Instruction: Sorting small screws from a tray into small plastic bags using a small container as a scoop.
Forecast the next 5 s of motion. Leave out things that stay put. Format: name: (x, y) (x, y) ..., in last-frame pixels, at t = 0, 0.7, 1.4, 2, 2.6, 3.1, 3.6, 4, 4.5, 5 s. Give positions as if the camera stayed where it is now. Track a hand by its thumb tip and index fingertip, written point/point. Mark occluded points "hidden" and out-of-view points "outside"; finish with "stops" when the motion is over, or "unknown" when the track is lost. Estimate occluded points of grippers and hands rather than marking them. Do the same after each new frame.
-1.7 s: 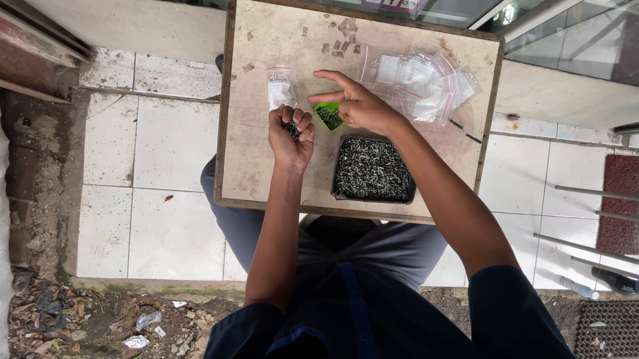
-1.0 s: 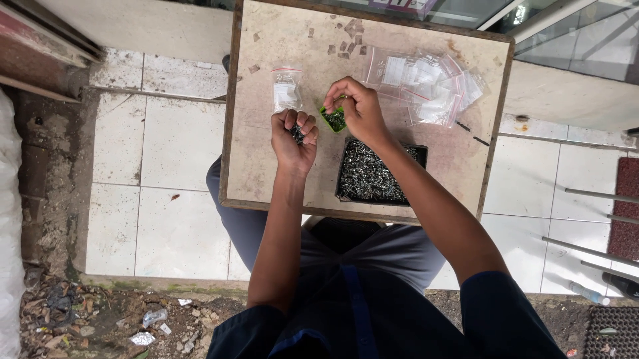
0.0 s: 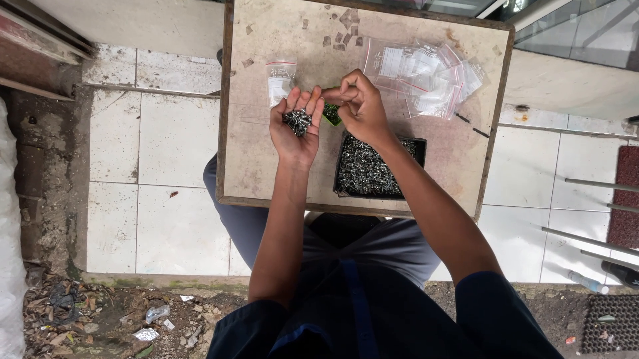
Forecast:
left hand: (285, 101)/(297, 90) (296, 100)/(310, 81) (299, 105)/(300, 120) (305, 125)/(295, 141) (311, 127)/(300, 143) (249, 132)/(247, 151) (248, 131)/(247, 150) (246, 132)/(246, 151) (374, 123)/(367, 138) (380, 105)/(371, 132)
right hand: (342, 105)/(341, 95) (307, 132)/(289, 113) (322, 111)/(312, 102) (342, 98)/(333, 88) (344, 98)/(333, 89) (343, 103)/(332, 82) (288, 134)/(279, 128) (297, 131)/(292, 130) (358, 94)/(336, 98) (355, 102)/(351, 114)

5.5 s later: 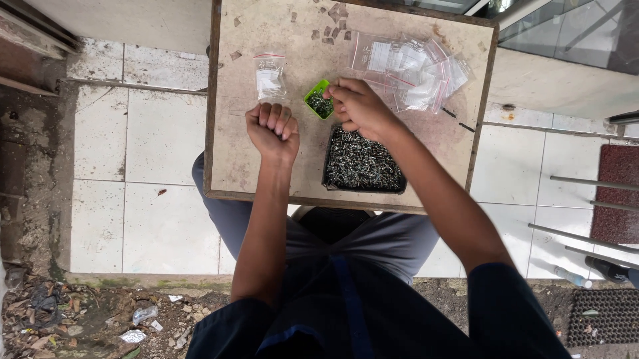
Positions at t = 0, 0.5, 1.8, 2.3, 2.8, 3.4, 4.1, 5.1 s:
left hand: (262, 105)/(263, 124) (281, 114)/(273, 134) (283, 115)/(275, 134) (285, 115)/(276, 133) (285, 114)/(276, 133) stops
right hand: (331, 89)/(327, 96) (317, 88)/(320, 83) (314, 84)/(324, 78) (323, 85)/(325, 85) (331, 79)/(326, 76) (325, 93)/(320, 87) (330, 89)/(317, 75) (324, 77)/(315, 40)

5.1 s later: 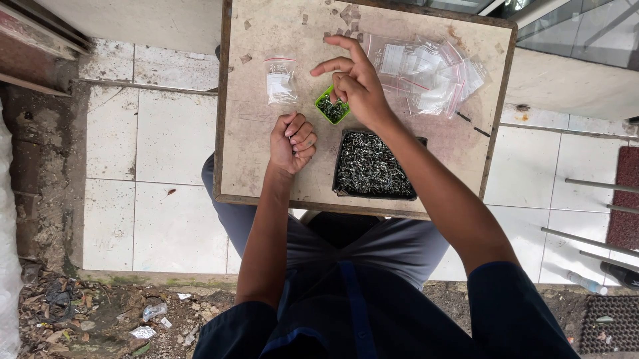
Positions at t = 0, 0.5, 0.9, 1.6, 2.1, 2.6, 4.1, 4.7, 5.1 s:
left hand: (296, 114)/(287, 135) (293, 110)/(292, 134) (371, 118)/(362, 137) (316, 127)/(332, 134) (304, 125)/(294, 141) (308, 122)/(295, 137) stops
right hand: (335, 82)/(327, 44) (351, 97)/(340, 78) (338, 111)/(318, 108) (326, 116)/(317, 131) (333, 90)/(330, 102) (337, 92)/(339, 95) (333, 89)/(324, 81) (333, 83)/(322, 65) (335, 79)/(326, 56)

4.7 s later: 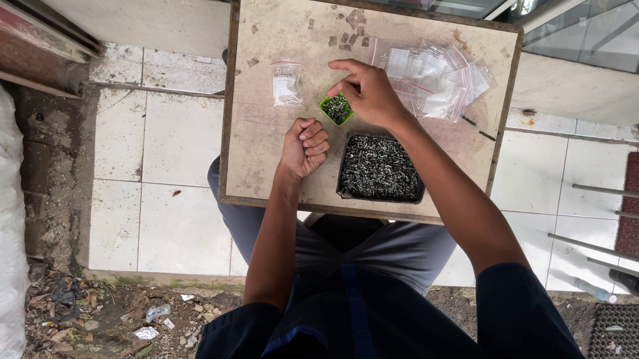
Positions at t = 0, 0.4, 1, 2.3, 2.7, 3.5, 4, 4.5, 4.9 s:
left hand: (315, 122)/(301, 138) (315, 122)/(301, 137) (314, 121)/(301, 137) (308, 121)/(299, 137) (304, 123)/(298, 141) (378, 196)/(381, 177) (293, 121)/(304, 146) stops
right hand: (339, 85)/(328, 67) (341, 81)/(332, 59) (346, 80)/(332, 78) (355, 82)/(350, 80) (346, 107)/(347, 95) (349, 132)/(349, 147) (333, 87)/(335, 108) (336, 95)/(336, 104) (335, 106)/(336, 103)

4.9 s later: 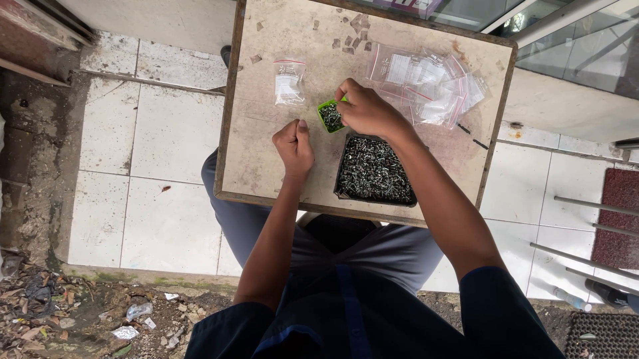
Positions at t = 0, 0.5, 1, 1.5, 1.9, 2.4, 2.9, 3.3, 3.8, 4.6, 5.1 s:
right hand: (337, 107)/(338, 105) (331, 108)/(339, 102) (338, 99)/(336, 86) (344, 105)/(338, 85) (343, 102)/(336, 81) (349, 99)/(344, 89) (337, 119)/(336, 118) (346, 119)/(348, 116) (335, 120)/(332, 118) (336, 122)/(334, 119) (334, 127)/(337, 125)

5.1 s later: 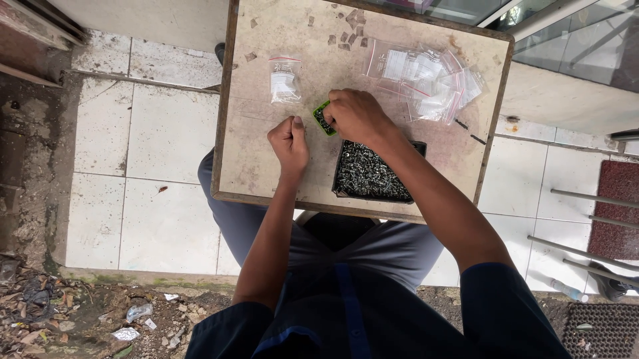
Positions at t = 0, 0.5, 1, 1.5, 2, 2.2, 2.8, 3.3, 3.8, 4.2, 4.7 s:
left hand: (294, 115)/(301, 142) (295, 117)/(301, 144) (294, 115)/(301, 144) (295, 115)/(301, 142) (294, 116)/(300, 144) (287, 111)/(292, 137) (328, 82)/(326, 112) (323, 85)/(326, 112) (333, 84)/(335, 113) (317, 73)/(315, 99) (343, 99)/(332, 116)
right hand: (331, 125)/(334, 123) (331, 124)/(338, 125) (342, 124)/(342, 123) (338, 119)/(335, 125) (365, 140)/(362, 138) (372, 142)/(372, 134) (380, 136)/(379, 142) (382, 136)/(380, 138) stops

